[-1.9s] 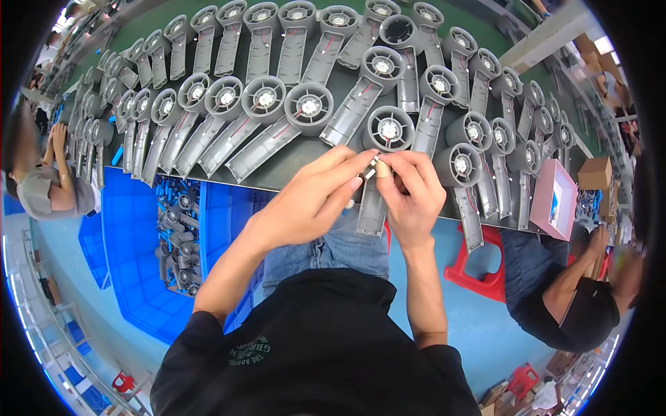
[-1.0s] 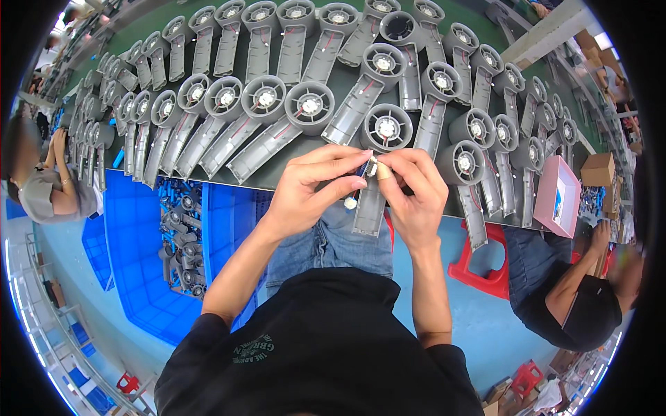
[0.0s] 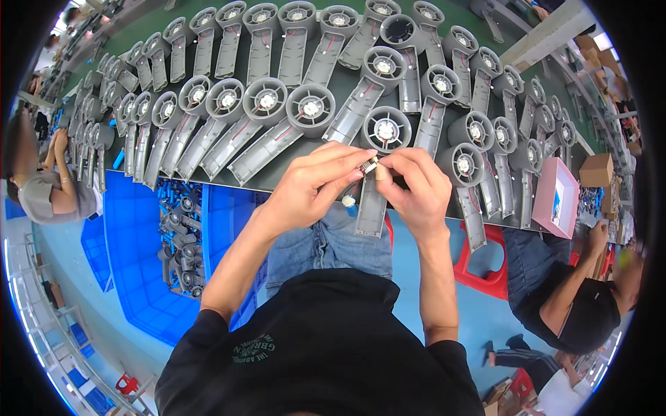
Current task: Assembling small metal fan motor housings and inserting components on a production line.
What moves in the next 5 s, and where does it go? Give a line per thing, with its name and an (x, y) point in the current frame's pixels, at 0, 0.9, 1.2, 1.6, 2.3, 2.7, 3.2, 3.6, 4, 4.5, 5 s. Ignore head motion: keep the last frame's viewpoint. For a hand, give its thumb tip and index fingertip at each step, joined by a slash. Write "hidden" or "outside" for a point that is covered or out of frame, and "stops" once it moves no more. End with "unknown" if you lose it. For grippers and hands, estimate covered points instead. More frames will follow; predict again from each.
gray fan housing: (381, 154) (391, 163) outside outside outside outside outside outside hidden hidden hidden
gray fan housing: hidden hidden hidden hidden hidden (370, 150) (386, 151) stops
circuit board with blue battery: (368, 165) (367, 143) (284, 33) outside outside outside outside outside hidden hidden hidden
circuit board with blue battery: hidden hidden hidden hidden hidden (551, 188) (590, 185) (403, 201) (355, 152) (355, 152) (351, 157)
left hand: (355, 177)/(372, 153) (354, 133)/(382, 127) outside outside (102, 34)/(102, 25) (294, 214)/(301, 189) (356, 222)/(364, 196) (372, 167)/(397, 154) (366, 174)/(379, 159) (374, 151)/(376, 144) (368, 152)/(376, 141)
right hand: (383, 168)/(388, 162) (411, 208)/(409, 211) outside outside (574, 165)/(570, 176) (556, 190)/(559, 183) (594, 187)/(592, 172) (405, 240)/(422, 229) (428, 197)/(427, 182) (383, 165)/(394, 153) (387, 161)/(392, 149)

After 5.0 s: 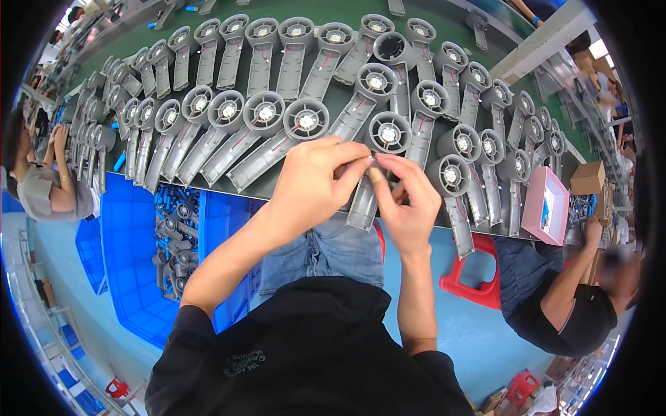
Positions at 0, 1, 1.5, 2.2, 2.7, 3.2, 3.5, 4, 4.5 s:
gray fan housing: (380, 159) (380, 158) (380, 160) (376, 165) (372, 171) outside outside outside outside
circuit board with blue battery: (343, 168) (365, 165) (365, 166) (362, 173) (359, 165) outside outside stops
left hand: (360, 163)/(368, 153) (357, 178)/(366, 150) (356, 176)/(365, 152) (349, 182)/(367, 161) (350, 177)/(365, 156) outside outside outside (320, 214)/(331, 185)
right hand: (378, 172)/(383, 161) (375, 168)/(378, 162) (375, 169)/(379, 163) (370, 172)/(377, 167) (370, 215)/(372, 218) outside/(318, 3) outside/(307, 7) (404, 16)/(420, 21) (550, 203)/(551, 204)

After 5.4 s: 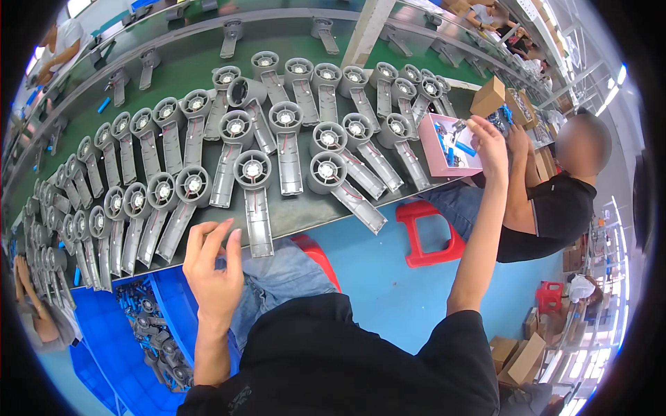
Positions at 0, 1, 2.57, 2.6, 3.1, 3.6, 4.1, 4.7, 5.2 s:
gray fan housing: (256, 200) (256, 200) (256, 200) (256, 200) (253, 195) (247, 198) (254, 197) (184, 56) (158, 63)
circuit board with blue battery: (460, 128) hidden (246, 206) (246, 206) (245, 208) (244, 209) (219, 194) (131, 79) (131, 79)
left hand: (232, 234)/(230, 222) (236, 223)/(230, 208) (243, 224)/(239, 194) (242, 224)/(239, 193) (244, 221)/(243, 195) (239, 221)/(245, 198) (237, 197)/(243, 175) (149, 65)/(147, 65) (98, 101)/(95, 103)
right hand: (469, 121)/(468, 117) (294, 201)/(289, 189) (260, 203)/(256, 195) (260, 202)/(256, 195) (260, 202)/(260, 196) (258, 203)/(255, 197) (291, 226)/(293, 228) (200, 64)/(216, 68) (237, 51)/(251, 49)

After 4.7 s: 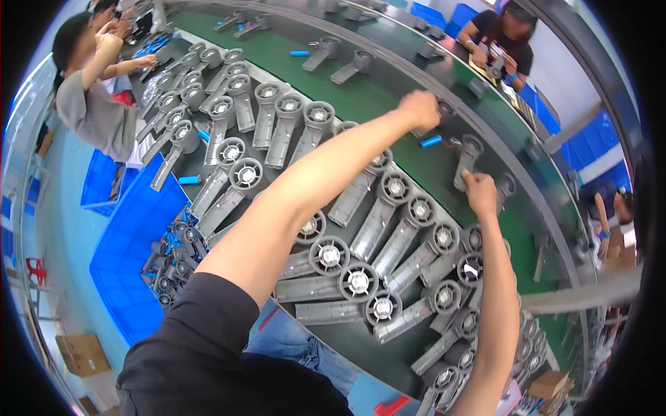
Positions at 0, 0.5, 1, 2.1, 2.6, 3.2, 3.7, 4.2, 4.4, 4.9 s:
gray fan housing: hidden hidden (391, 328) hidden (387, 352) (387, 352) (389, 349) (391, 346) (397, 351) (397, 351)
circuit board with blue battery: hidden hidden hidden (443, 378) (461, 334) (448, 354) (431, 366) (361, 344) (364, 347) (369, 345)
circuit board with blue battery: hidden hidden hidden (467, 379) (424, 357) (472, 367) (476, 364) (454, 370) stops
left hand: (430, 112)/(427, 107) (360, 71)/(356, 69) (328, 346)/(366, 333) (449, 380)/(478, 370) (456, 341)/(471, 331) (441, 362)/(461, 351) (422, 369)/(445, 363) (352, 347)/(369, 345) (358, 354)/(371, 352) (388, 351)/(405, 346)
right hand: (463, 172)/(466, 186) (505, 234)/(509, 239) (516, 398)/(512, 402) (466, 387)/(485, 378) (416, 366)/(438, 350) (465, 379)/(485, 369) (474, 376)/(488, 364) (387, 362)/(396, 359) (402, 360)/(408, 359) (409, 356)/(417, 353)

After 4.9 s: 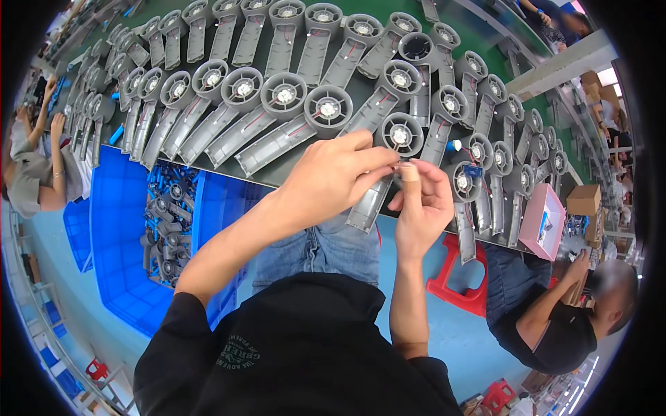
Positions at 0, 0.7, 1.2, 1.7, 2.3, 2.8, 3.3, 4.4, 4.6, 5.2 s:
gray fan housing: (388, 166) (388, 166) (388, 166) (388, 166) (388, 166) (387, 167) (385, 169) outside outside outside
circuit board with blue battery: (349, 174) (357, 163) (372, 166) (387, 167) (386, 168) (384, 168) (382, 169) outside outside outside
left hand: (375, 171)/(390, 154) (374, 159)/(379, 149) (355, 176)/(370, 154) (366, 176)/(381, 155) (365, 176)/(382, 158) (362, 173)/(382, 156) (359, 172)/(382, 156) outside outside (144, 12)/(145, 9)
right hand: (406, 169)/(413, 162) (386, 169)/(391, 159) (389, 173)/(397, 167) (391, 175)/(391, 167) (389, 175)/(394, 169) (389, 171)/(396, 166) (388, 170)/(396, 165) outside outside outside

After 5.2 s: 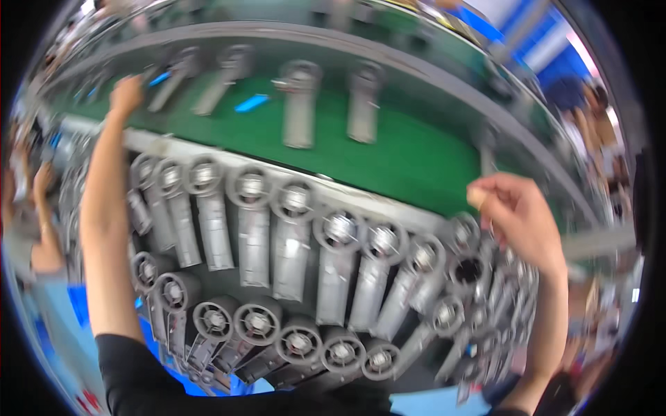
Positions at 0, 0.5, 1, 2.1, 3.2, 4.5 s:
circuit board with blue battery: (476, 351) (476, 351) (477, 357) (419, 415) (401, 379) (409, 375)
left hand: (138, 87)/(138, 81) (127, 88)/(125, 86) (81, 104)/(82, 88) outside/(422, 413) (410, 386)/(414, 374) (397, 381)/(416, 373)
right hand: (475, 195)/(472, 198) (532, 326)/(526, 329) (478, 365)/(485, 353) (428, 413)/(422, 404) (415, 370)/(423, 370) (415, 368)/(422, 371)

